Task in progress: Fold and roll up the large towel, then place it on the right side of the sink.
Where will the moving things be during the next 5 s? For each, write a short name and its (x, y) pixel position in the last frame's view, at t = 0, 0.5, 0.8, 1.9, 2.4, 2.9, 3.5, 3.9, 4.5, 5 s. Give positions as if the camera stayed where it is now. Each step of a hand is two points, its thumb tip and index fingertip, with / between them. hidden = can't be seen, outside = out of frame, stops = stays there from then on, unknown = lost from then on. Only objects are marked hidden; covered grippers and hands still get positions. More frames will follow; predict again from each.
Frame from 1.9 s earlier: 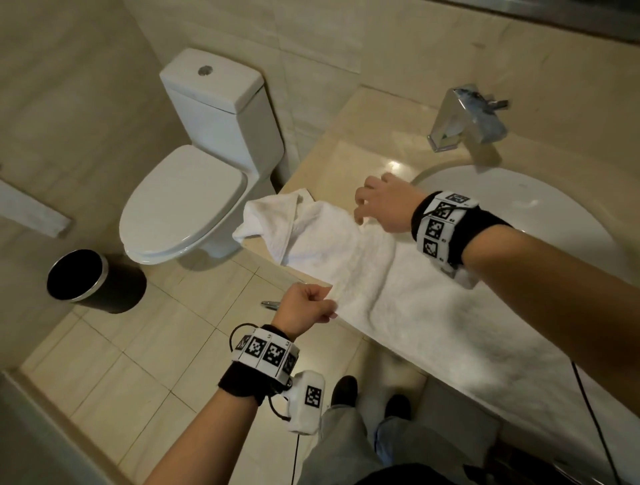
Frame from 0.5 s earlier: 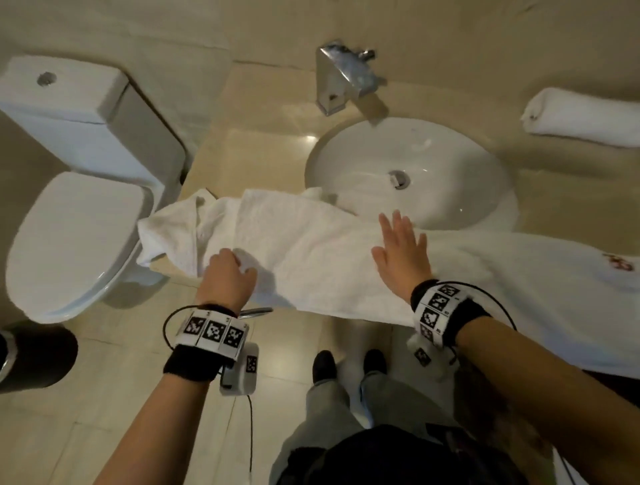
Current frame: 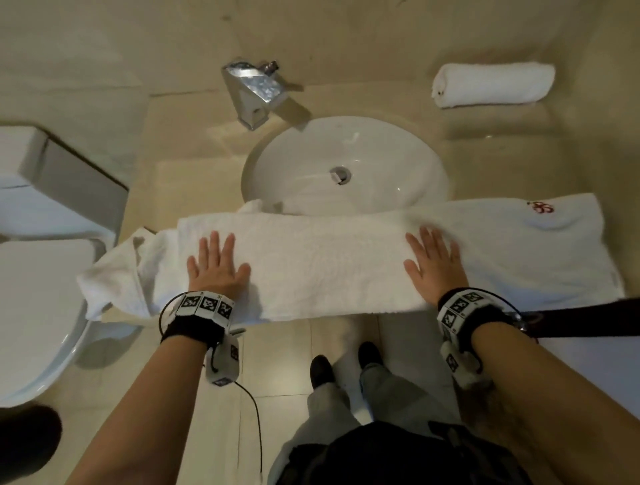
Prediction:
large white towel with red logo: (390, 262) (385, 264) (395, 256) (393, 260) (430, 284) (436, 275) (433, 270) (429, 260) (426, 251) (424, 252)
left hand: (244, 265)/(229, 234) (198, 249)/(170, 245) (187, 229)/(178, 229) (576, 207)/(581, 203) (592, 202)/(597, 203) (588, 187)/(586, 184) (587, 190)/(592, 185) (592, 179)/(585, 181) (564, 196)/(552, 191) (558, 192)/(566, 194)
right hand: (407, 261)/(409, 234) (397, 254)/(395, 234) (335, 248)/(326, 231) (596, 280)/(609, 264) (606, 283)/(601, 293) (621, 280)/(620, 287) (624, 288)/(609, 292) (617, 281)/(617, 282) (590, 274)/(579, 286) (594, 275)/(599, 285)

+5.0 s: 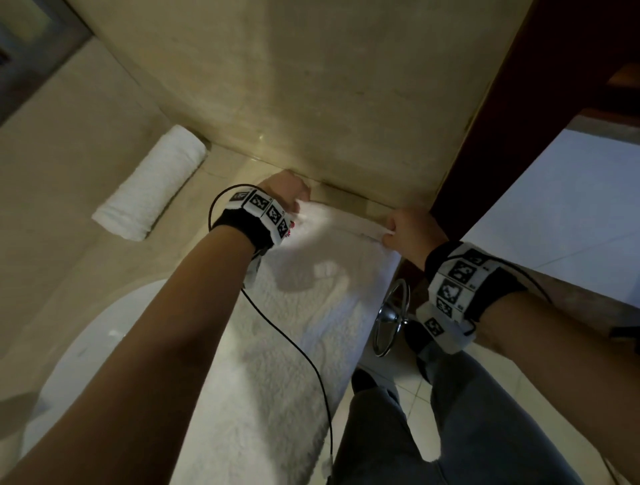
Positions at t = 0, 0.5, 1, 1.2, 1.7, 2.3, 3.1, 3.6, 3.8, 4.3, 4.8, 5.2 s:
large white towel with red logo: (270, 380) (272, 371) (262, 375) (264, 375) (264, 363) (266, 364) (263, 376) (260, 384) (258, 387) (255, 387) (261, 363) (259, 360)
left hand: (297, 202)/(305, 191) (292, 193)/(288, 206) (285, 204)/(295, 204) (284, 206)/(292, 196) (279, 206)/(275, 214) (277, 204)/(289, 187) (271, 228)/(274, 216) (259, 245)/(261, 244) (260, 237)/(263, 240) (266, 225)/(270, 214) (270, 203)/(276, 184) (267, 205)/(276, 187)
right hand: (386, 234)/(396, 242) (395, 232)/(396, 247) (388, 223)/(384, 210) (384, 225)/(387, 220) (386, 251)/(382, 243) (380, 257)/(378, 251) (374, 256)/(373, 245) (383, 280)/(379, 281) (368, 247)/(370, 246) (364, 251)/(375, 244) (372, 228)/(368, 226) (366, 221)/(369, 231)

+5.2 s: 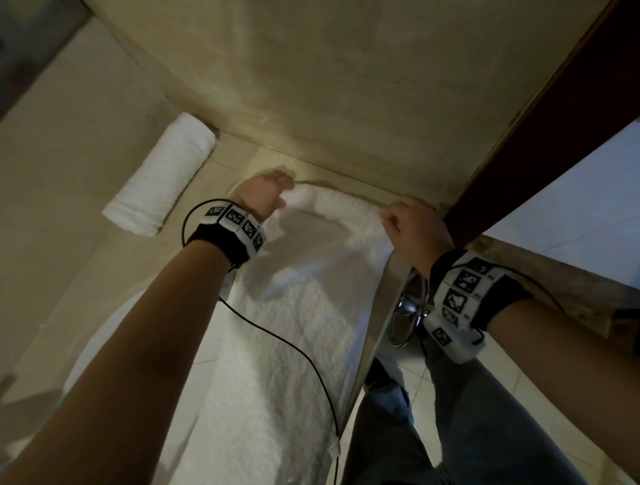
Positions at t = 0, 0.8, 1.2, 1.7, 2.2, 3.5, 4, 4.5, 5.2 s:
large white towel with red logo: (282, 355) (287, 358) (297, 373) (297, 385) (284, 338) (304, 356) (304, 359) (309, 349) (306, 365)
left hand: (283, 198)/(291, 179) (278, 240)/(264, 224) (343, 316)/(341, 259) (372, 306)/(372, 254) (364, 357)/(348, 319) (274, 283)/(251, 264) (308, 185)/(319, 168) (312, 183)/(321, 170) (315, 199)/(318, 178)
right hand: (388, 214)/(390, 225) (368, 263)/(380, 285) (383, 281)/(388, 296) (392, 278)/(391, 296) (393, 220)/(386, 210) (391, 209)/(390, 193) (393, 228)/(390, 235) (398, 221)/(389, 220) (401, 230)/(392, 245)

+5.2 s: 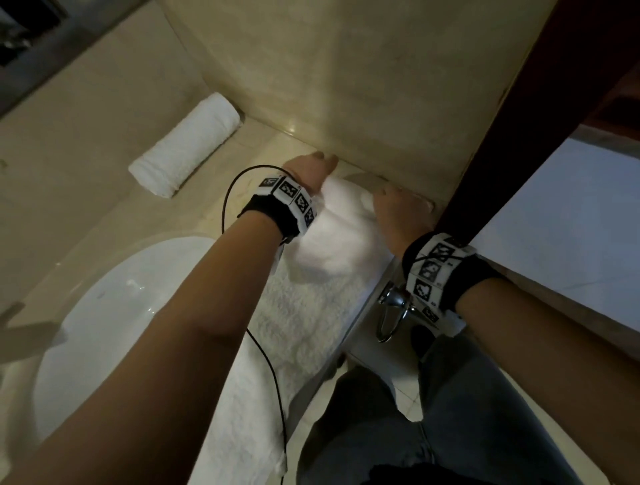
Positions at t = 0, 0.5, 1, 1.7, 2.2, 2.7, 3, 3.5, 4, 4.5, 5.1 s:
large white towel with red logo: (285, 335) (285, 340) (277, 364) (291, 356) (282, 341) (278, 314) (265, 312) (263, 315) (260, 326) (240, 345) (253, 355)
left hand: (320, 179)/(326, 162) (316, 186)/(327, 171) (313, 199)/(302, 209) (302, 178)/(284, 183) (289, 187)/(279, 187) (294, 164)/(294, 170) (287, 176)/(285, 167) (278, 183)/(293, 166) (269, 196)/(276, 176) (271, 199)/(258, 198) (264, 204)/(273, 191)
right hand: (395, 214)/(387, 231) (385, 213)/(381, 212) (368, 243)/(376, 228) (369, 239)/(373, 231) (365, 242)/(381, 234) (380, 193)/(379, 194) (376, 252)/(378, 240) (360, 216)/(362, 208) (349, 237)/(368, 218) (340, 244)/(339, 227) (346, 243)/(351, 235)

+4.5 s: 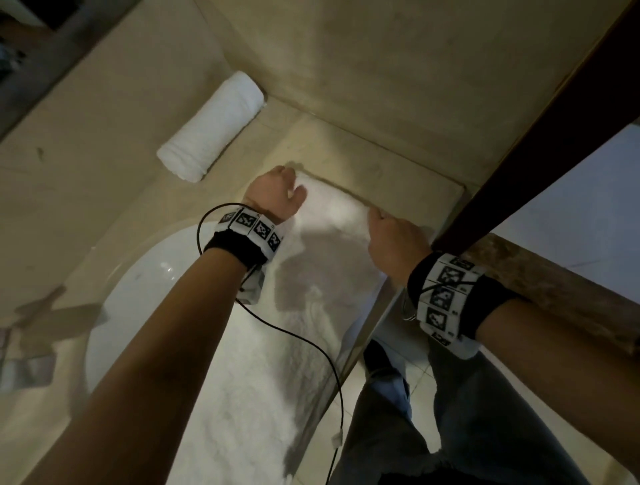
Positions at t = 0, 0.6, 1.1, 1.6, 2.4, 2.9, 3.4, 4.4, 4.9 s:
large white towel with red logo: (280, 325) (291, 334) (287, 334) (281, 349) (285, 354) (304, 316) (321, 288) (314, 298) (315, 300)
left hand: (304, 184)/(289, 183) (296, 188)/(303, 175) (284, 203)/(297, 184) (276, 240)/(273, 211) (304, 225)/(287, 202) (319, 191)/(296, 178) (317, 161)/(317, 169) (303, 195)/(309, 169) (299, 201)/(305, 176)
right hand: (375, 229)/(373, 212) (380, 228)/(383, 219) (365, 255)/(374, 239) (354, 266)/(347, 243) (364, 271)/(361, 272) (379, 227)/(389, 224) (393, 183)/(404, 174) (388, 211)/(385, 208) (397, 221)/(394, 221)

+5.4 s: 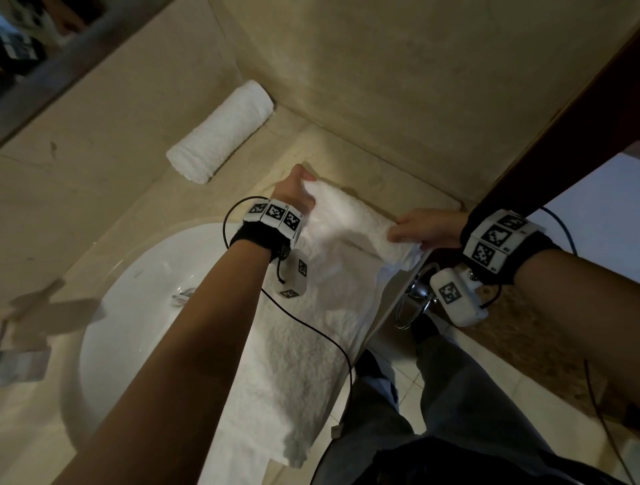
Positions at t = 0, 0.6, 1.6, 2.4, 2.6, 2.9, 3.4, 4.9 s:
large white towel with red logo: (315, 305) (333, 268) (324, 280) (342, 259) (339, 259) (336, 257) (333, 263) (321, 276)
left hand: (302, 202)/(311, 180) (315, 184)/(317, 160) (321, 186)/(308, 171) (320, 163)/(307, 158) (313, 165)/(303, 157) (312, 161)/(301, 154) (292, 203)/(308, 175) (287, 238)/(292, 188)
right hand: (386, 238)/(389, 245) (394, 205)/(407, 200) (391, 240)/(406, 217) (419, 187)/(429, 167) (410, 188)/(430, 166) (405, 183)/(400, 162) (408, 211)/(395, 197) (382, 259)/(382, 228)

